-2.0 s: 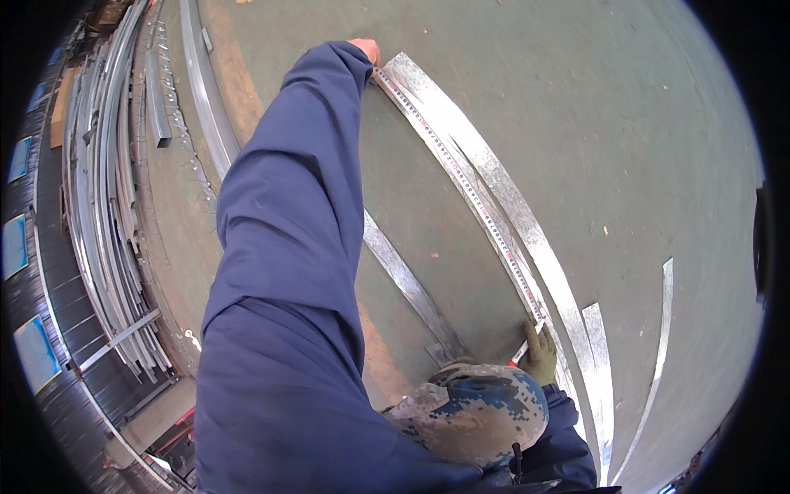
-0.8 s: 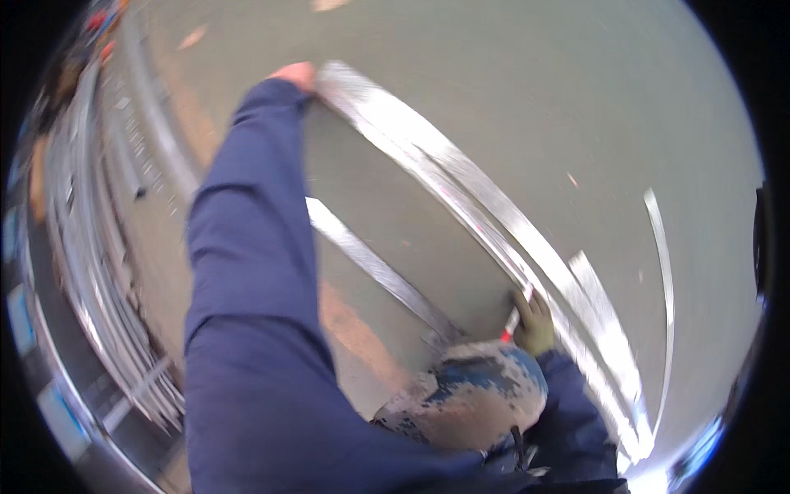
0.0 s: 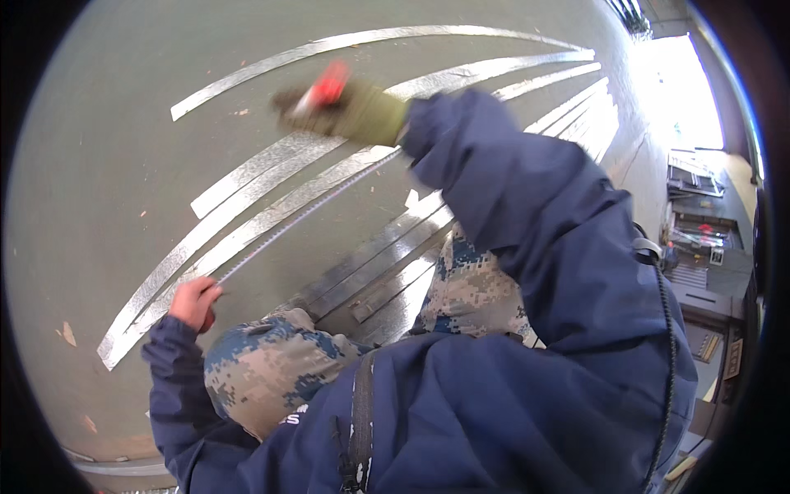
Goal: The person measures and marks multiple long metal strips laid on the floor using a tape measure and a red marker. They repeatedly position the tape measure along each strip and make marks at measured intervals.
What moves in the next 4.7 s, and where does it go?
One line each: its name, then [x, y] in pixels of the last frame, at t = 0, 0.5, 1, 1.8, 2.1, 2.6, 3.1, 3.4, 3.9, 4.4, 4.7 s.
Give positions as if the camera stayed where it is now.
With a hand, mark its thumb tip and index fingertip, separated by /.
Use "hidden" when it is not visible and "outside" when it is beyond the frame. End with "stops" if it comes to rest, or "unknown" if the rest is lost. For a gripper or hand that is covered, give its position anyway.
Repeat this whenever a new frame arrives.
red tape measure: [205, 319] [170, 276] [164, 329] [162, 326] [163, 326] [166, 319] [168, 322] [168, 318] [163, 311] [166, 310] [190, 295]
red and white marker: [321, 91] [522, 124] [460, 114] [459, 118] [465, 117] [470, 114] [469, 116] [412, 124] [420, 126] [430, 145] [463, 150]
long galvanized metal strip: [364, 161] [364, 161] [364, 161] [364, 161] [364, 161] [364, 161] [398, 128] [423, 116] [458, 106] [517, 120] [603, 111]
left hand: [208, 297]/[205, 298] [184, 224]/[179, 232] [160, 273]/[159, 283] [162, 273]/[159, 282] [163, 272]/[160, 280] [167, 268]/[163, 280] [168, 270]/[163, 283] [165, 272]/[160, 283] [161, 262]/[159, 275] [166, 262]/[168, 270] [204, 253]/[203, 259]
right hand: [291, 129]/[273, 108] [501, 114]/[499, 117] [438, 111]/[439, 111] [435, 117]/[435, 116] [442, 110]/[441, 112] [447, 107]/[445, 110] [447, 106]/[446, 103] [411, 121]/[402, 101] [421, 125]/[411, 99] [435, 144]/[427, 125] [456, 134]/[459, 123]

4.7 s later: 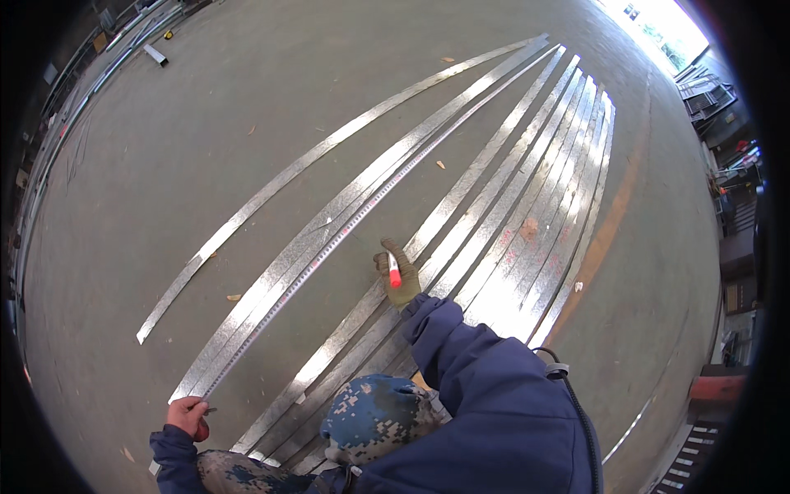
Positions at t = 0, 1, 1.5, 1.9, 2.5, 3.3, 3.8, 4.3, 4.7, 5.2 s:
red tape measure: [200, 429] [218, 429] [213, 433] [209, 436] [205, 436] [196, 446] [215, 438] [216, 422] [206, 412] [207, 397]
red and white marker: [394, 270] [399, 222] [399, 225] [374, 238] [369, 250] [382, 248] [361, 272] [361, 289] [385, 293] [400, 277]
left hand: [203, 406]/[206, 407] [225, 401]/[231, 406] [222, 405]/[228, 411] [216, 407]/[222, 413] [209, 409]/[215, 416] [199, 418]/[203, 425] [214, 416]/[217, 421] [218, 399]/[222, 403] [208, 390]/[211, 390] [203, 373]/[201, 372]
right hand: [379, 259]/[383, 242] [371, 211]/[374, 206] [368, 211]/[368, 209] [342, 230]/[345, 223] [337, 248]/[340, 242] [352, 241]/[357, 228] [330, 270]/[334, 249] [331, 282]/[336, 263] [353, 285]/[360, 266] [365, 275]/[372, 252]

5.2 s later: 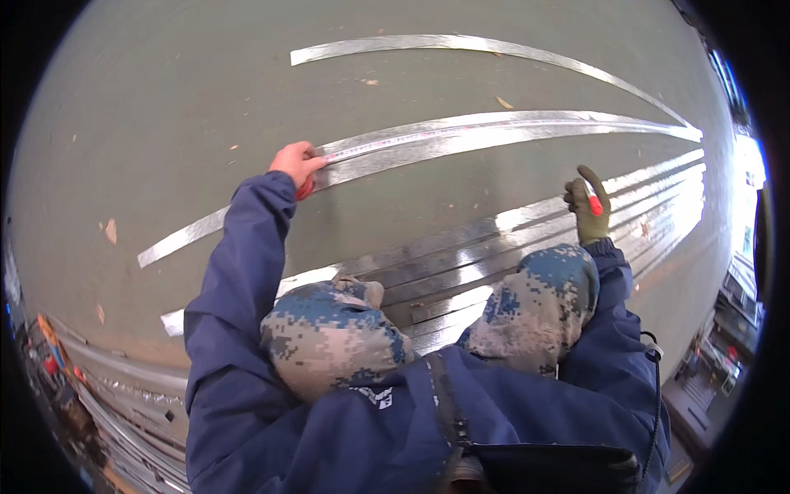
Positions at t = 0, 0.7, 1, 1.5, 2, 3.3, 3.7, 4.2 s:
red tape measure: [304, 186] [298, 178] [289, 187] [293, 209] [283, 215] [291, 215] stops
red and white marker: [591, 198] [584, 198] [579, 196] [575, 194] [577, 194] [594, 193] stops
left hand: [321, 159]/[310, 156] [309, 155]/[304, 148] [305, 162]/[301, 156] [307, 182]/[304, 176] [308, 186]/[305, 180] [307, 189]/[295, 191] [299, 192]/[294, 190] [299, 194]/[298, 188]

